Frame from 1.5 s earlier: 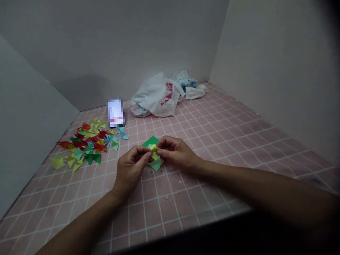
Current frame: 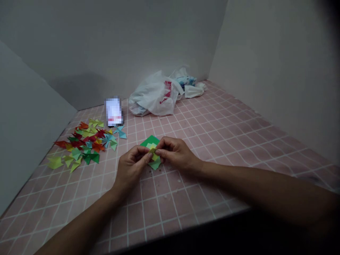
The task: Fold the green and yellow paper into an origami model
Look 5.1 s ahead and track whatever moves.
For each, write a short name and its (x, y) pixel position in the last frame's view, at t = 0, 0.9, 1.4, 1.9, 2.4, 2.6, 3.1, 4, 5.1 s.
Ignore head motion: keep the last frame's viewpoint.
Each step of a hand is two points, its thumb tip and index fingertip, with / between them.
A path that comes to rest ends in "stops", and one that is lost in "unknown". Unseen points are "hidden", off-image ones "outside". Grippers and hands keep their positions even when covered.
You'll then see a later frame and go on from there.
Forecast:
right hand: (154, 152)/(158, 154) (153, 151)/(157, 152) (155, 157)/(152, 150) (155, 152)/(156, 154) (155, 150)/(160, 152) (155, 150)/(160, 153) (153, 150)/(156, 152) (154, 152)/(155, 154) (153, 153)/(157, 156)

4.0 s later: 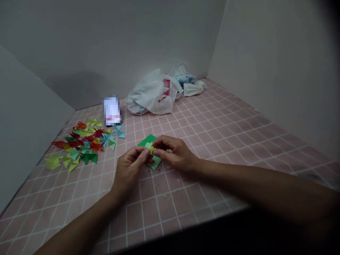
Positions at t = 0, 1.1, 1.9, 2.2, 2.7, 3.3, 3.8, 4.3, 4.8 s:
left hand: (150, 151)/(150, 153) (150, 152)/(148, 153) (152, 152)/(152, 157) (151, 152)/(150, 158) (152, 154)/(150, 159) (153, 154)/(151, 160) (149, 152)/(147, 158) stops
right hand: (152, 152)/(154, 153) (151, 153)/(155, 155) (152, 152)/(157, 155) (151, 148)/(158, 155) (152, 152)/(160, 158) (154, 152)/(159, 159) (152, 152)/(158, 157) (154, 150)/(160, 155) (151, 156)/(159, 159)

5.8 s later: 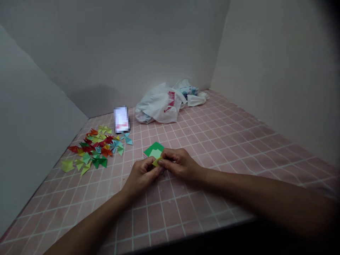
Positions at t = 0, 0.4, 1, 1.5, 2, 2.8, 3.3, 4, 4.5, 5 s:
left hand: (163, 167)/(156, 174) (162, 164)/(155, 172) (158, 160)/(154, 168) (156, 158)/(152, 154) (157, 159)/(155, 159) (157, 159)/(154, 159) (159, 161)/(155, 161) stops
right hand: (159, 162)/(165, 167) (159, 158)/(164, 162) (159, 159)/(164, 165) (159, 157)/(162, 159) (160, 158)/(160, 153) (159, 160)/(161, 156) (160, 161)/(160, 160) (159, 161)/(161, 159) stops

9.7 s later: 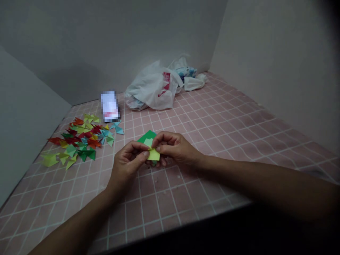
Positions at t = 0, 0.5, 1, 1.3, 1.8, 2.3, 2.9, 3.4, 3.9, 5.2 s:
right hand: (154, 152)/(153, 147) (153, 153)/(153, 148) (152, 155)/(153, 151) (154, 154)/(154, 150) (154, 153)/(154, 150) (154, 153)/(153, 146) (156, 151)/(154, 144) (153, 149)/(157, 154) stops

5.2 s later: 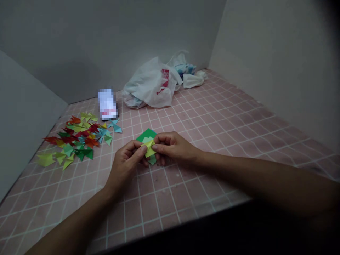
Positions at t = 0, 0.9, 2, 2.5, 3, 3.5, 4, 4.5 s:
small yellow origami paper: (150, 149) (153, 151) (154, 152) (156, 153) (156, 152) (153, 148) stops
left hand: (147, 147)/(147, 153) (151, 147)/(150, 156) (152, 149)/(148, 156) (153, 150)/(152, 158) (155, 151)/(152, 158) (152, 149)/(148, 156) stops

